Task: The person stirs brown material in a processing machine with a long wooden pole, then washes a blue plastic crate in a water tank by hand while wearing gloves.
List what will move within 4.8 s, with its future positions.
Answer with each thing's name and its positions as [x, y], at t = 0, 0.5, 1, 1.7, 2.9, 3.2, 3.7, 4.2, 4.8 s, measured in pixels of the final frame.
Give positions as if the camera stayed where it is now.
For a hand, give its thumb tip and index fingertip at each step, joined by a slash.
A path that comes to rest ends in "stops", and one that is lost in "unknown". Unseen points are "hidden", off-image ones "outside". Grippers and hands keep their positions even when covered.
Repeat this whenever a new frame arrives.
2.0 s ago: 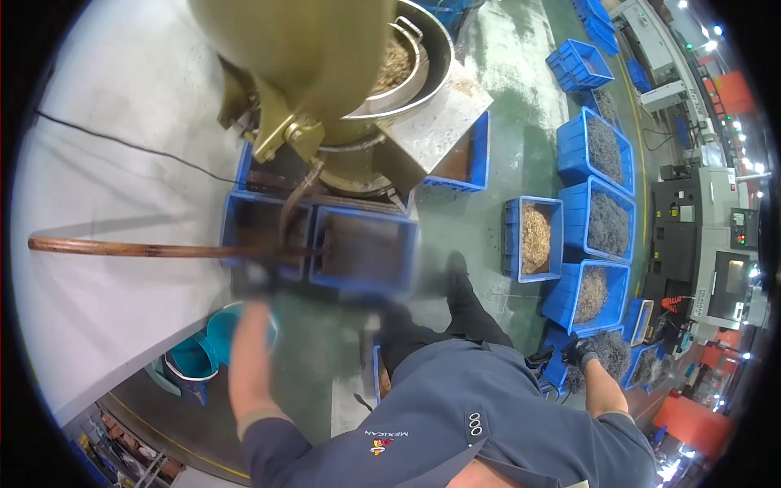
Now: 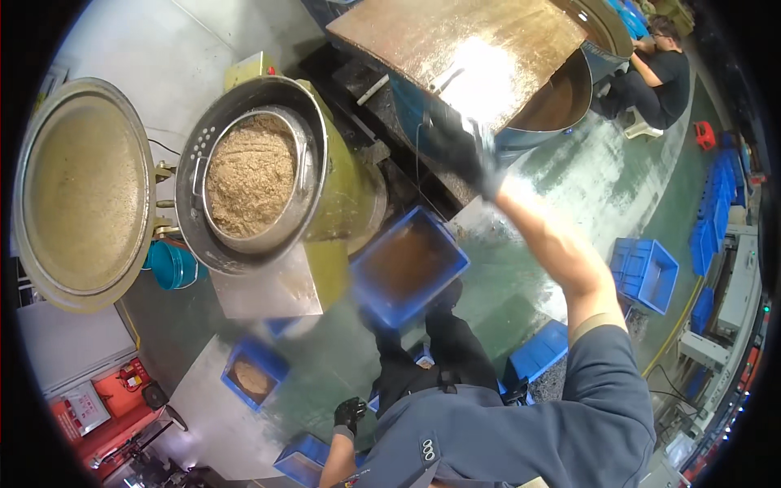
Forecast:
metal scraper with wooden handle: hidden [453, 146] [448, 317] [491, 256] [490, 249] [476, 265] [482, 247] [466, 246] [488, 252]
left hand: [352, 400]/[357, 397] [334, 381]/[344, 377] [351, 340]/[356, 339] [453, 247]/[457, 239] [478, 237]/[479, 229] [444, 235]/[446, 230] [456, 234]/[455, 230] [438, 235]/[436, 235] [472, 241]/[480, 240]
right hand: [430, 136]/[425, 108] [447, 144]/[445, 130] [460, 312]/[460, 311] [507, 263]/[506, 262] [503, 262]/[500, 260] [493, 279]/[493, 272] [494, 248]/[493, 248] [479, 255]/[478, 255] [503, 266]/[501, 265]

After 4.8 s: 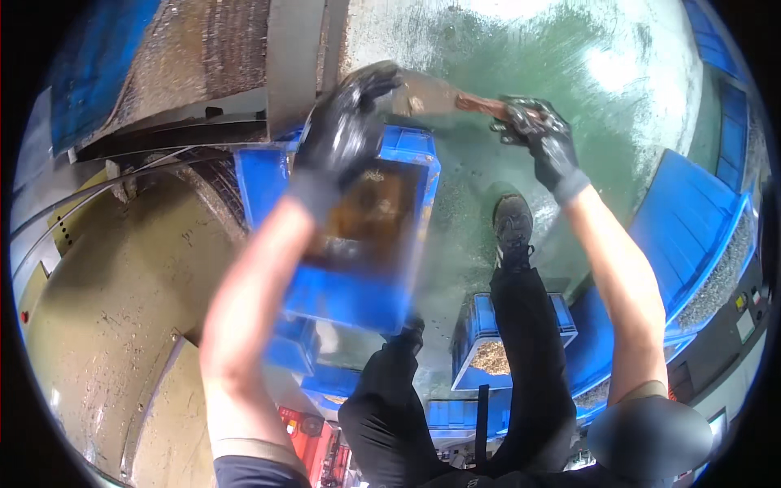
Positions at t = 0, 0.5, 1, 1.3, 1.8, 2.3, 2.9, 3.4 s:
metal scraper with wooden handle: [458, 100] [414, 123] [403, 139] [395, 138] [395, 188] [300, 164] [456, 188] [452, 248]
blue plastic crate with brown sludge: [348, 226] [348, 226] [348, 226] [348, 226] [348, 226] [363, 205] [365, 203] [368, 211]
left hand: [380, 116]/[398, 95] [307, 208]/[309, 180] [327, 209]/[334, 178] [331, 203]/[331, 169] [327, 316]/[304, 304] [331, 292]/[325, 294] [337, 288]/[328, 295] [334, 288]/[329, 298]
right hand: [520, 112]/[512, 109] [478, 103]/[467, 78] [458, 139]/[448, 111] [459, 143]/[446, 114] [467, 205]/[454, 163] [344, 149]/[322, 142] [511, 151]/[480, 145] [497, 235]/[484, 223]

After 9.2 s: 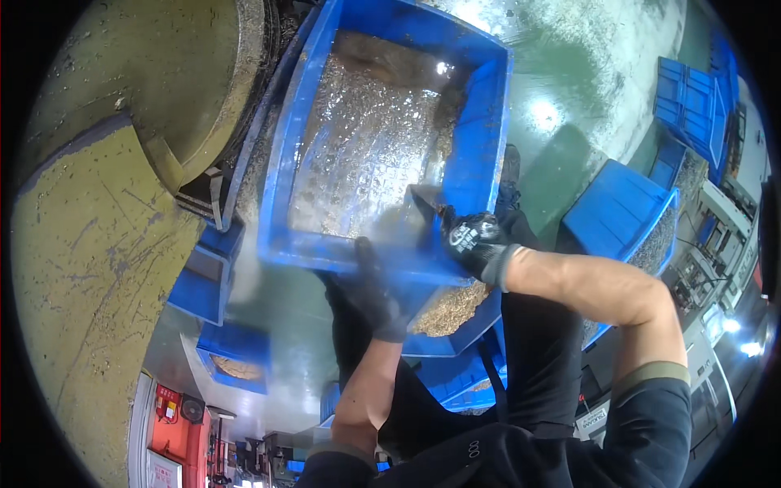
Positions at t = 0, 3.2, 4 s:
metal scraper with wooden handle: [436, 210] [398, 79] [500, 19]
left hand: [372, 261]/[353, 246] [345, 275]/[346, 250] [356, 268]/[345, 247]
right hand: [454, 229]/[447, 211] [407, 107]/[410, 110] [516, 18]/[516, 22]

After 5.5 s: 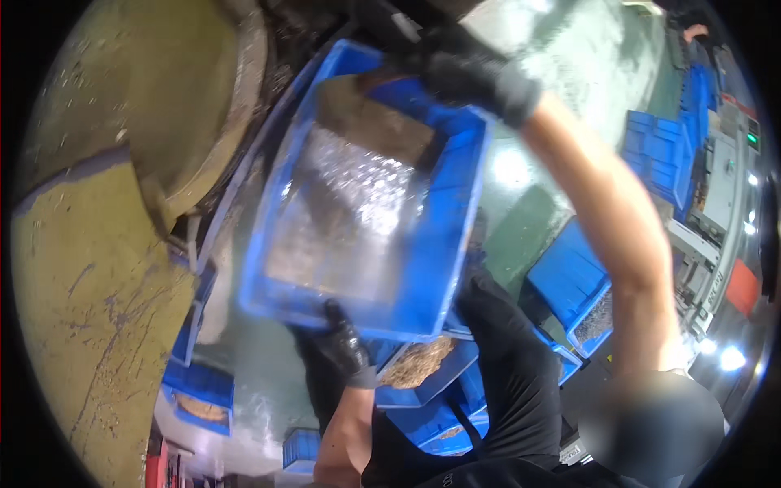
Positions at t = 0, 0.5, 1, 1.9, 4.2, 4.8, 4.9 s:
metal scraper with wooden handle: [397, 70] [414, 224] [440, 220] [652, 282] hidden hidden hidden
blue plastic crate with brown sludge: [364, 198] [343, 210] [363, 213] [478, 256] hidden hidden hidden
left hand: [326, 315]/[312, 308] [276, 333]/[270, 316] [329, 315]/[309, 305] [322, 371]/[328, 369] unknown
right hand: [399, 78]/[373, 79] [397, 235]/[386, 231] [478, 243]/[467, 231] [648, 323]/[639, 310] unknown

